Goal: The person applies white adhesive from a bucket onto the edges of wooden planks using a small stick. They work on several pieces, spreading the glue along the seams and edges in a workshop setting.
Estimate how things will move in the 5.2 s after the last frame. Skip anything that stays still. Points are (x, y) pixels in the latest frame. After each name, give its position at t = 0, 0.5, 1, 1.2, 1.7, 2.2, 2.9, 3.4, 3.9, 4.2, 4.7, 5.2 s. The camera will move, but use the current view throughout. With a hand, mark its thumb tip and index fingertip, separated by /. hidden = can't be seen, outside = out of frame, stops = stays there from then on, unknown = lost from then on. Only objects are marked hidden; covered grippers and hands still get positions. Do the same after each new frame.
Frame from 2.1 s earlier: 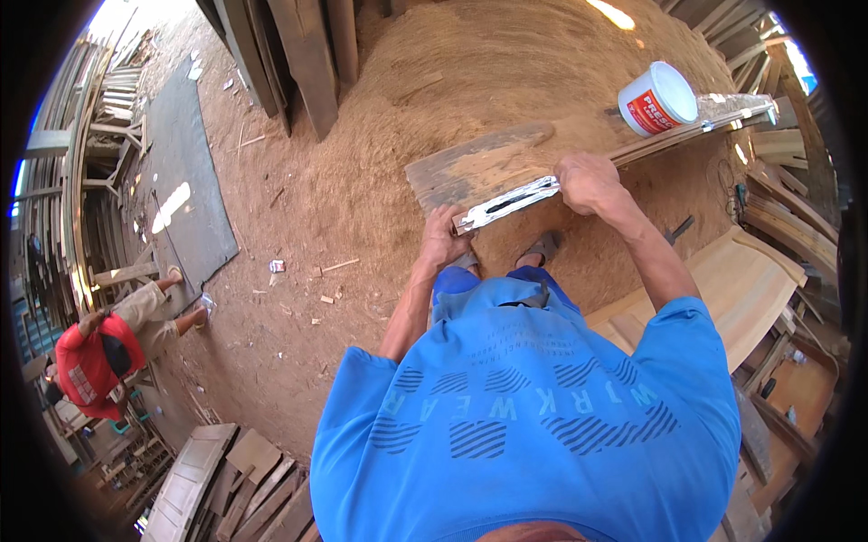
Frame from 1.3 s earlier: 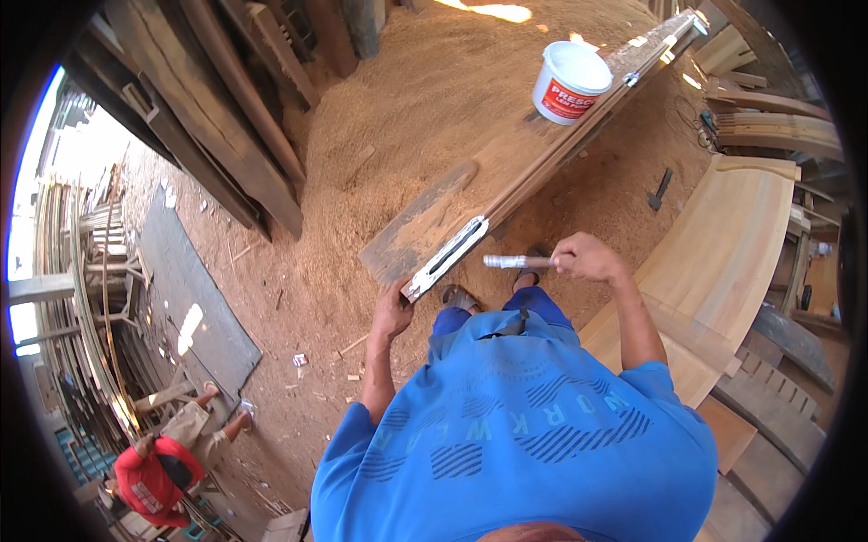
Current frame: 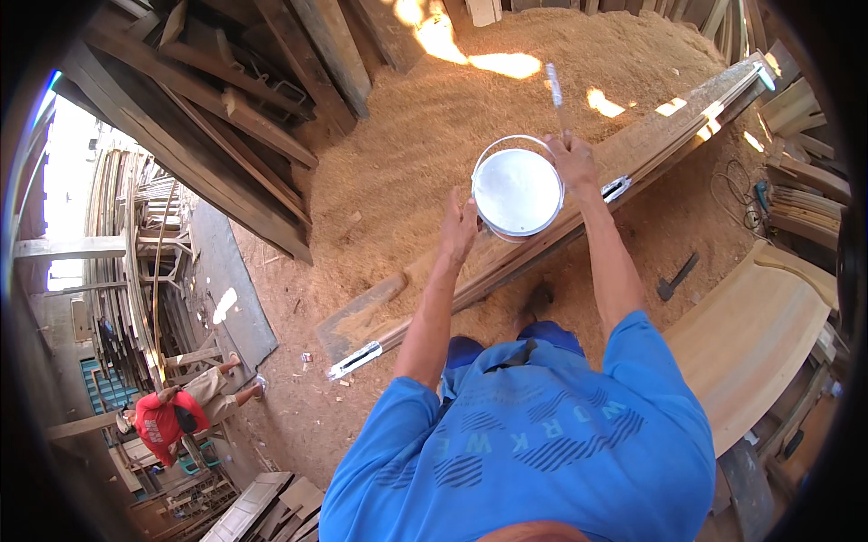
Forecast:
white glue bucket with red label: (517, 194) (513, 162) (589, 232) (586, 310) (557, 369) (547, 406) (581, 434) (522, 465) (448, 494) (418, 513) (421, 521) (429, 519)
glue spreading stick: (557, 100) (550, 26) (606, 136) (622, 188) (641, 308) (609, 348) (576, 455) (494, 474) (417, 491) (414, 503) (425, 501) (434, 495)
long dark wooden plank with mortise slots: (563, 226) (554, 241) (541, 232) (545, 225) (563, 279) stops
left hand: (471, 199)/(457, 189) (490, 296)/(475, 262) (475, 285)/(476, 268) (471, 277)/(474, 263) (550, 339)/(575, 298) (555, 395)/(551, 393) (606, 408)/(584, 415) (556, 455)/(532, 451) (479, 490)/(462, 479) (448, 507)/(432, 501) (424, 517)/(413, 507) (443, 510)/(430, 503)
right hand: (546, 136)/(553, 151) (552, 85)/(547, 84) (792, 165)/(765, 177) (743, 264)/(722, 281) (604, 349)/(597, 343) (582, 373)/(575, 373) (550, 472)/(553, 469) (471, 484)/(474, 481) (398, 491)/(400, 490) (397, 502)/(399, 501) (415, 502)/(417, 499) (422, 497)/(424, 496)

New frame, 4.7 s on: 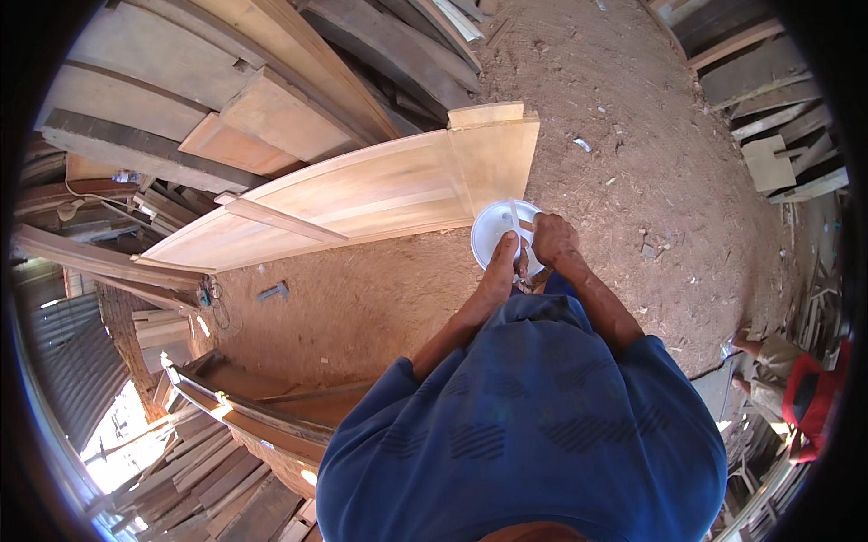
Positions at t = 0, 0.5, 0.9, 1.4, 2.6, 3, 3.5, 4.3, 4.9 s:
white glue bucket with red label: (506, 236) (491, 237) (487, 250) (494, 251) (471, 278) (468, 275) (467, 258) stops
glue spreading stick: (525, 224) (513, 222) (526, 228) (530, 162) (556, 107) (563, 106) (526, 129) (498, 132) (519, 129)
left hand: (507, 232)/(527, 246) (469, 240)/(496, 245) (456, 259)/(486, 253) (464, 252)/(492, 249) (463, 281)/(478, 281) (458, 283)/(467, 282) (431, 180)/(391, 167) (419, 161)/(410, 138) (417, 160)/(411, 137)
right hand: (540, 229)/(538, 227) (534, 222)/(532, 219) (554, 220)/(552, 217) (563, 170)/(559, 166) (589, 109)/(585, 105) (589, 113)/(586, 107) (565, 127)/(555, 122) (534, 140)/(525, 136) (562, 133)/(555, 128)

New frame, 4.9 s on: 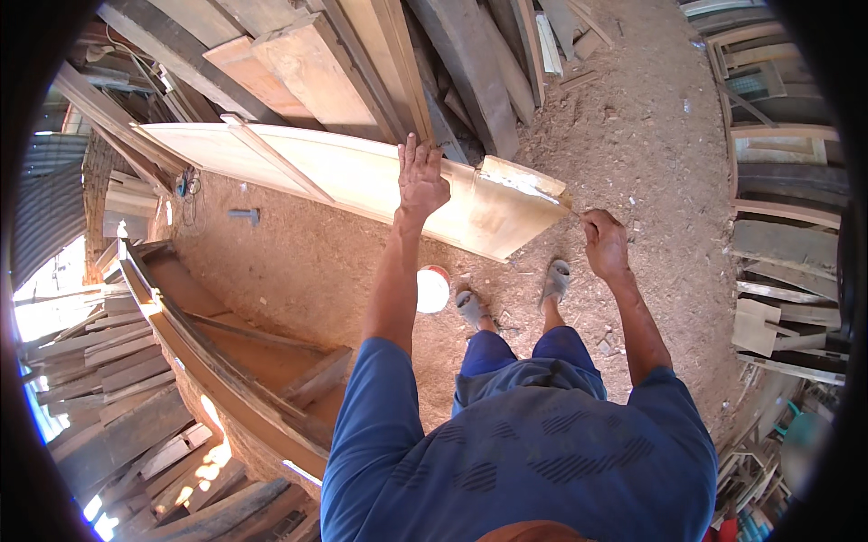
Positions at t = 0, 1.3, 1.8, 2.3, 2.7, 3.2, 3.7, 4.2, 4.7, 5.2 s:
glue spreading stick: (547, 198) (537, 184) (528, 175) (535, 161) (513, 167) (522, 160) (586, 193) (580, 213) (581, 224) (556, 211)
right hand: (586, 224)/(582, 216) (574, 194)/(577, 195) (564, 192)/(567, 192) (574, 191)/(575, 191) (558, 187)/(561, 185) (573, 167)/(561, 158) (634, 192)/(624, 186) (608, 242)/(608, 237) (610, 251)/(608, 244) (589, 234)/(588, 230)

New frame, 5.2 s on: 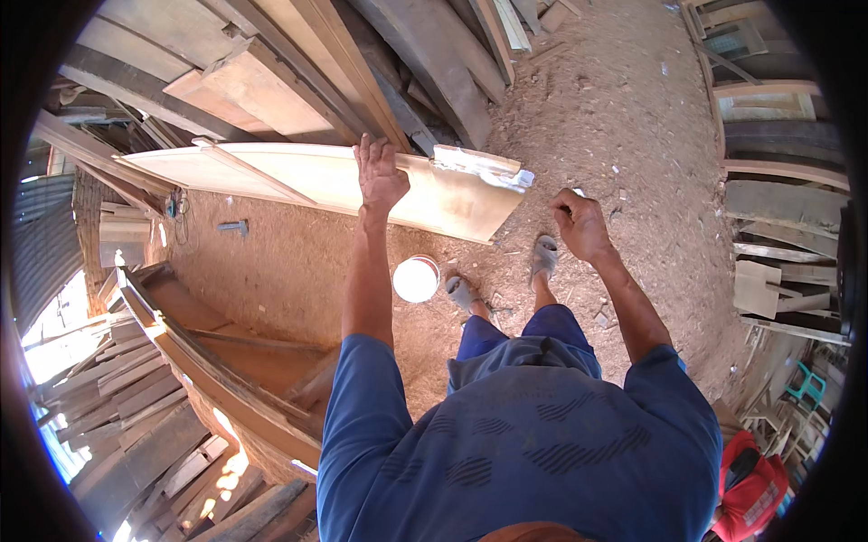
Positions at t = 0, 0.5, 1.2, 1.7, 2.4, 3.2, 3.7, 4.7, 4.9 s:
glue spreading stick: (522, 190) (480, 185) (475, 173) (469, 186) (481, 155) (497, 168) (484, 153) (518, 166) (529, 175)
right hand: (560, 210)/(558, 205) (518, 203)/(516, 198) (512, 194)/(507, 186) (502, 199)/(499, 193) (522, 161)/(522, 158) (537, 178)/(529, 169) (523, 170)/(519, 161) (556, 178)/(550, 169) (566, 188)/(558, 178)

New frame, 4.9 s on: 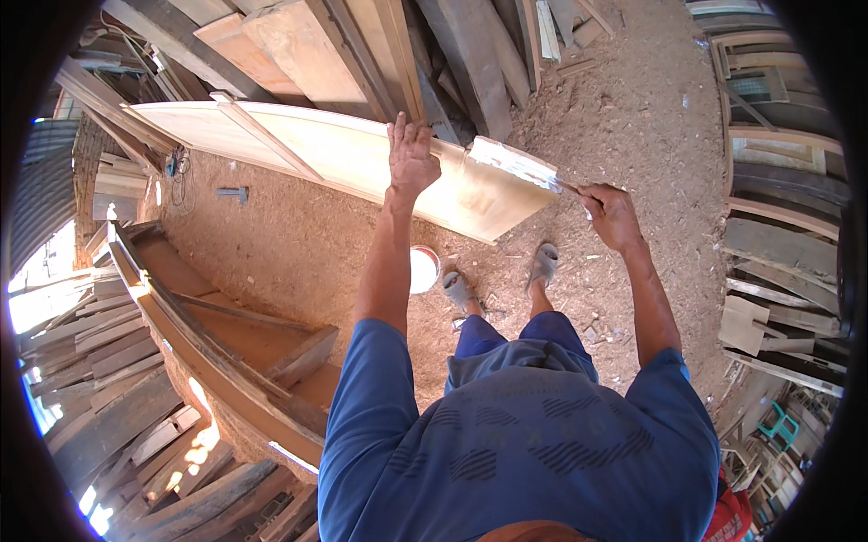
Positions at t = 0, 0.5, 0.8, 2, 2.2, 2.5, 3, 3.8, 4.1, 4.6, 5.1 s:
glue spreading stick: (556, 182) (539, 194) (572, 191) (569, 188) (571, 199) (561, 200) (530, 187) (632, 155) (596, 160) (586, 135) (594, 154)
right hand: (589, 201)/(583, 189) (577, 214)/(573, 208) (609, 208)/(606, 203) (599, 209)/(595, 197) (598, 219)/(594, 209) (584, 223)/(580, 215) (552, 206)/(548, 201) (617, 182)/(611, 180) (575, 174)/(573, 168) (577, 168)/(567, 163) (578, 170)/(573, 169)

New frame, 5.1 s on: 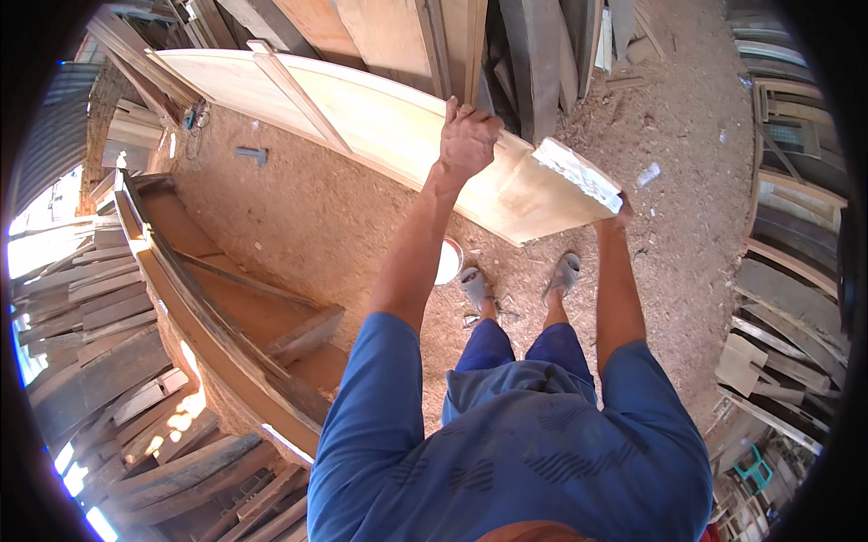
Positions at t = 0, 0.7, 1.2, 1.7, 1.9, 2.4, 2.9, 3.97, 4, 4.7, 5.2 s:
glue spreading stick: (643, 179) (591, 184) (573, 178) (605, 195) (606, 189) (622, 220) (624, 222) (630, 214) (630, 214) (572, 178) (603, 171)
right hand: (624, 191)/(619, 189) (629, 212)/(624, 196) (605, 206)/(601, 195) (624, 229)/(627, 214) (613, 225)/(617, 212) (628, 257)/(624, 250) (643, 246)/(643, 236) (657, 231)/(655, 230) (655, 229)/(652, 228) (599, 210)/(601, 205) (625, 190)/(625, 184)

